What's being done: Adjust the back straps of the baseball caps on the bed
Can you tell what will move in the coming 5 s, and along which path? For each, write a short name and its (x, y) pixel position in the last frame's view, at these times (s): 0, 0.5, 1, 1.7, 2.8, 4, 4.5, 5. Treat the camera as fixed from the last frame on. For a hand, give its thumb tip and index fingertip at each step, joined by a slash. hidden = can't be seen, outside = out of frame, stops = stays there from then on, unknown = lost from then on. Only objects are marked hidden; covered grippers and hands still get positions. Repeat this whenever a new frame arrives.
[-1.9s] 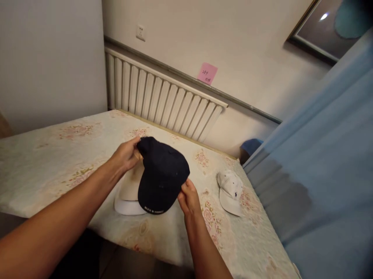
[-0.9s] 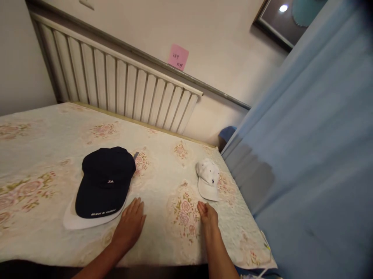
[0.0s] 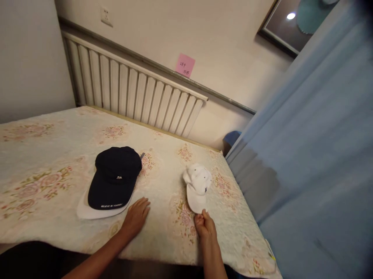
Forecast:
white baseball cap with dark logo: (198, 187) (175, 215) (182, 243) outside outside (135, 226) (124, 166) (116, 173)
left hand: (150, 207)/(152, 204) (156, 203)/(163, 191) (176, 228)/(182, 210) (188, 247)/(194, 231) unknown
right hand: (201, 208)/(205, 211) (184, 250)/(182, 244) (218, 215)/(218, 211) (196, 226)/(188, 225) (190, 226)/(187, 230) (149, 217)/(145, 207) (138, 161)/(141, 154) (132, 196)/(136, 188)

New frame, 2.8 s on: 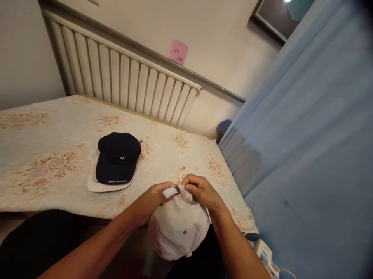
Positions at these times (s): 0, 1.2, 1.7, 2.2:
white baseball cap with dark logo: (180, 225) (140, 189) (125, 148) (118, 154)
right hand: (184, 186)/(182, 188) (151, 185)/(147, 180) (137, 143)/(140, 138) (134, 174)/(137, 168)

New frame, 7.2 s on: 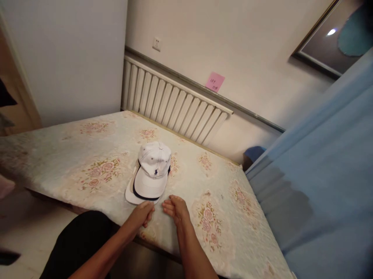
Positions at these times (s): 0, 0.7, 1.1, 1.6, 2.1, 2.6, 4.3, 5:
white baseball cap with dark logo: (153, 168) (153, 161) (168, 164) (190, 211) (192, 226) (200, 225) (203, 249) (206, 237)
left hand: (154, 201)/(153, 210) (143, 179)/(140, 180) (155, 173)/(158, 166) (191, 209)/(194, 200) (200, 211)/(198, 215) (206, 226)/(202, 220) (216, 232)/(216, 231) (207, 223)/(207, 229)
right hand: (171, 196)/(170, 197) (164, 179)/(166, 178) (176, 188)/(174, 182) (189, 236)/(181, 224) (208, 244)/(207, 235) (199, 258)/(200, 242) (204, 243)/(204, 224) (200, 256)/(201, 235)

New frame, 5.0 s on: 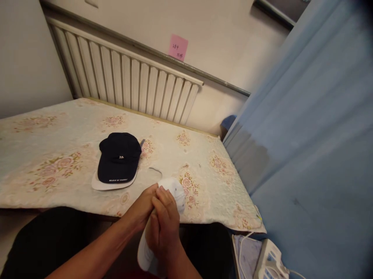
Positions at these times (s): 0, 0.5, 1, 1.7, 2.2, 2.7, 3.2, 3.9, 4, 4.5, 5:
white baseball cap with dark logo: (168, 200) (160, 210) (169, 197) (170, 199) (159, 211) (167, 199) (160, 208) (164, 191) (164, 191) (163, 202) (160, 202)
right hand: (155, 216)/(153, 199) (170, 199)/(169, 187) (153, 210)/(154, 193) (150, 212)/(151, 195) (169, 198)/(170, 186) (148, 212)/(153, 192) (175, 196)/(178, 185) (155, 209)/(156, 192) (157, 208)/(158, 191) (175, 197)/(178, 184) (170, 195)/(172, 182)

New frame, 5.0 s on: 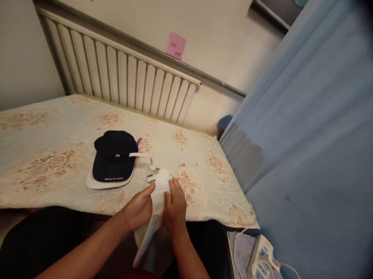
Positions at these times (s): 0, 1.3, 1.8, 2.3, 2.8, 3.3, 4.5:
white baseball cap with dark logo: (158, 200) (166, 194) (160, 201) (158, 200) (164, 195) (161, 196) (166, 176)
left hand: (158, 183)/(169, 179) (158, 184)/(170, 186) (160, 183)/(172, 185) (158, 183)/(171, 183) (158, 185)/(160, 182) (162, 182)/(164, 173) unknown
right hand: (168, 193)/(170, 180) (148, 206)/(152, 186) (167, 196)/(171, 182) (160, 197)/(164, 184) (147, 210)/(152, 191) (165, 194)/(171, 178) (176, 187)/(181, 171)

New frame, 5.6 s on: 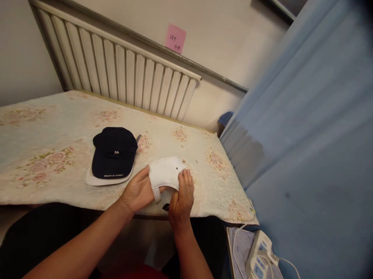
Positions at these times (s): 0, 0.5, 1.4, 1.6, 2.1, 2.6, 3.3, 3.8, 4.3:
white baseball cap with dark logo: (167, 174) (171, 178) (170, 199) (166, 214) (170, 199) (170, 185) (169, 173) (165, 172) (162, 171)
left hand: (155, 167)/(166, 161) (164, 173)/(176, 173) (175, 199)/(180, 185) (179, 199)/(184, 192) (171, 197)/(179, 180) (167, 176)/(172, 165) (164, 183)/(167, 177) (160, 183)/(161, 186) (166, 183)/(164, 182)
right hand: (180, 191)/(180, 174) (159, 195)/(163, 175) (180, 184)/(179, 175) (164, 188)/(164, 175) (185, 190)/(185, 181) (167, 228)/(164, 210) (171, 196)/(168, 196) (172, 187)/(171, 185) (168, 187)/(165, 186)

